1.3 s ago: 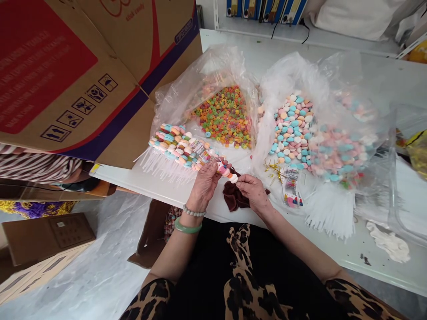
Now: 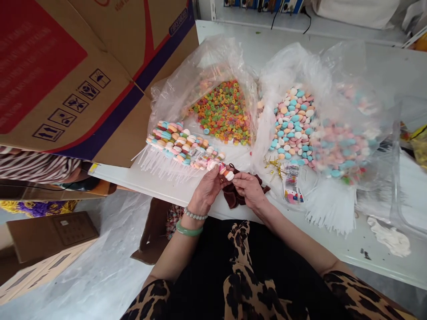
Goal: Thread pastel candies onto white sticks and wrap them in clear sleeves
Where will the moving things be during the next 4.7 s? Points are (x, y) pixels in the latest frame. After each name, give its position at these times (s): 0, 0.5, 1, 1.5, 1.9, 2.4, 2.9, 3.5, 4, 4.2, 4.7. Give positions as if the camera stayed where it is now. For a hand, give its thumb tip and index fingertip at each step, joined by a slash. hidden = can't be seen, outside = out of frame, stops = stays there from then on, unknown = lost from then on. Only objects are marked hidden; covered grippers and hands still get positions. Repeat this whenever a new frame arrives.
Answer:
pastel candy skewer on white stick: (223, 172) (224, 173) (225, 172) (226, 174) (225, 171) (227, 168) (225, 171) (228, 177) (234, 173) (232, 176) (232, 178)
clear printed candy sleeve: (209, 164) (204, 163) (205, 163) (205, 162) (209, 157) (213, 157) (210, 162) (215, 167) (218, 163) (217, 163) (220, 168)
left hand: (218, 163)/(224, 167) (203, 158)/(205, 161) (201, 158)/(204, 161) (219, 167)/(217, 167) (225, 167)/(226, 167) (229, 167)/(231, 172) (213, 159)/(214, 160) (222, 170)/(223, 168) (235, 178)/(234, 177) (219, 167)/(218, 166) (226, 170)/(226, 170)
right hand: (232, 181)/(233, 182) (238, 179)/(235, 184) (239, 179)/(235, 183) (238, 182)/(239, 183) (233, 180)/(235, 183) (238, 179)/(234, 180) (236, 181)/(235, 184) (236, 185)/(239, 186) (243, 183)/(241, 186) (244, 185)/(240, 189) (240, 185)/(236, 189)

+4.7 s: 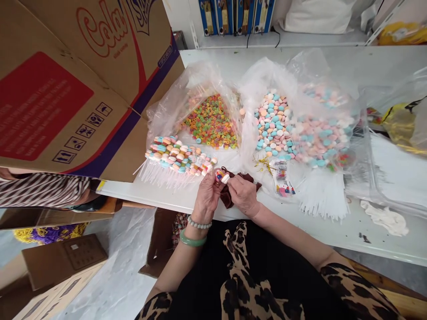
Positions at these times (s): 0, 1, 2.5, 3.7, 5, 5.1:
left hand: (214, 170)/(216, 171) (223, 175)/(219, 174) (221, 179)/(220, 179) (221, 183)/(222, 188) (222, 169)/(224, 170) (218, 168)/(220, 170)

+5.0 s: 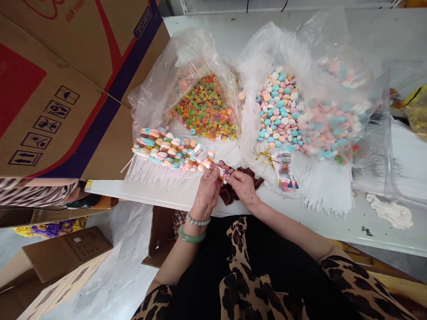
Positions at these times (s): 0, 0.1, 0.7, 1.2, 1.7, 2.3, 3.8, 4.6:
pastel candy skewer on white stick: (221, 172) (219, 173) (220, 181) (221, 185) (214, 182) (206, 181) (203, 176) (197, 175)
clear printed candy sleeve: (205, 160) (206, 164) (209, 164) (215, 173) (206, 178) (197, 175) (196, 173) (193, 170)
left hand: (220, 166)/(223, 166) (215, 165)/(218, 167) (217, 171)/(221, 171) (222, 177)/(222, 180) (206, 174)/(208, 175) (198, 174)/(201, 172) unknown
right hand: (226, 176)/(229, 185) (227, 176)/(228, 184) (227, 180)/(225, 184) (229, 188)/(231, 192) (232, 195)/(231, 199) (217, 190)/(215, 194) (207, 184)/(211, 190) (202, 193)/(208, 201)

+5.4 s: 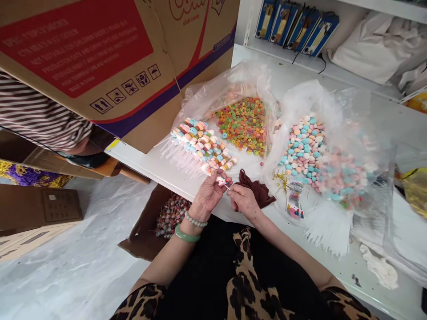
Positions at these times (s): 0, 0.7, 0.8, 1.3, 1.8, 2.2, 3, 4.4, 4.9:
left hand: (216, 169)/(219, 170) (218, 167)/(228, 170) (220, 168)/(229, 171) (221, 168)/(225, 170) (226, 173)/(226, 169) (226, 174)/(227, 174) (228, 173)/(226, 176) (224, 167)/(223, 170) (223, 182)/(220, 176)
right hand: (229, 193)/(231, 200) (227, 183)/(227, 184) (230, 182)/(230, 185) (236, 182)/(237, 185) (233, 180)/(235, 179) (234, 180)/(237, 181) (233, 184)/(239, 182) (234, 186)/(236, 189) (233, 187)/(231, 193)

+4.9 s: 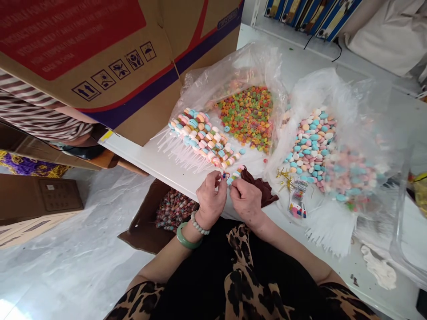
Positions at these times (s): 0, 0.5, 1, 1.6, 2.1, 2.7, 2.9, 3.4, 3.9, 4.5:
pastel candy skewer on white stick: (223, 175) (218, 178) (223, 180) (223, 180) (222, 178) (219, 174) (214, 173) (213, 173) (218, 174) (220, 170)
clear printed candy sleeve: (220, 173) (215, 175) (220, 177) (215, 175) (216, 172) (213, 168) (208, 167) (206, 169) (211, 171) (216, 165)
left hand: (225, 180)/(221, 174) (221, 183)/(221, 187) (225, 184)/(222, 183) (232, 194)/(231, 197) (229, 181)/(227, 183) (226, 178)/(227, 180) (223, 174)/(222, 178) (226, 176)/(229, 181) (230, 178)/(233, 192) (227, 174)/(230, 176)
right hand: (235, 186)/(232, 193) (228, 192)/(226, 200) (231, 187)/(232, 191) (230, 184)/(233, 188) (226, 185)/(226, 191) (227, 186)/(225, 190) (224, 190)/(223, 193) (226, 183)/(229, 181) (230, 177)/(232, 183) (229, 186)/(229, 184)

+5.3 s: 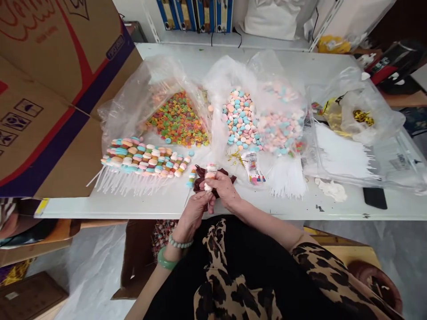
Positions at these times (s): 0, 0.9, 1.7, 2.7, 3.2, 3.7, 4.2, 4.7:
pastel candy skewer on white stick: (209, 178) (199, 169) (206, 168) (195, 172) (199, 204) (166, 167) (175, 213) hidden
clear printed candy sleeve: (211, 172) (200, 163) (208, 161) (195, 164) (204, 201) (164, 163) hidden hidden
gold twist tie: hidden (236, 164) (201, 180) (195, 183) (190, 210) hidden hidden hidden
left hand: (212, 191)/(212, 199) (199, 179)/(201, 183) (202, 179)/(203, 190) (194, 181)/(198, 190) (190, 209)/(194, 212) (171, 181)/(178, 180) (179, 215)/(180, 219) unknown
right hand: (206, 180)/(207, 179) (240, 163)/(237, 166) (204, 182)/(197, 184) (198, 183)/(202, 183) unknown

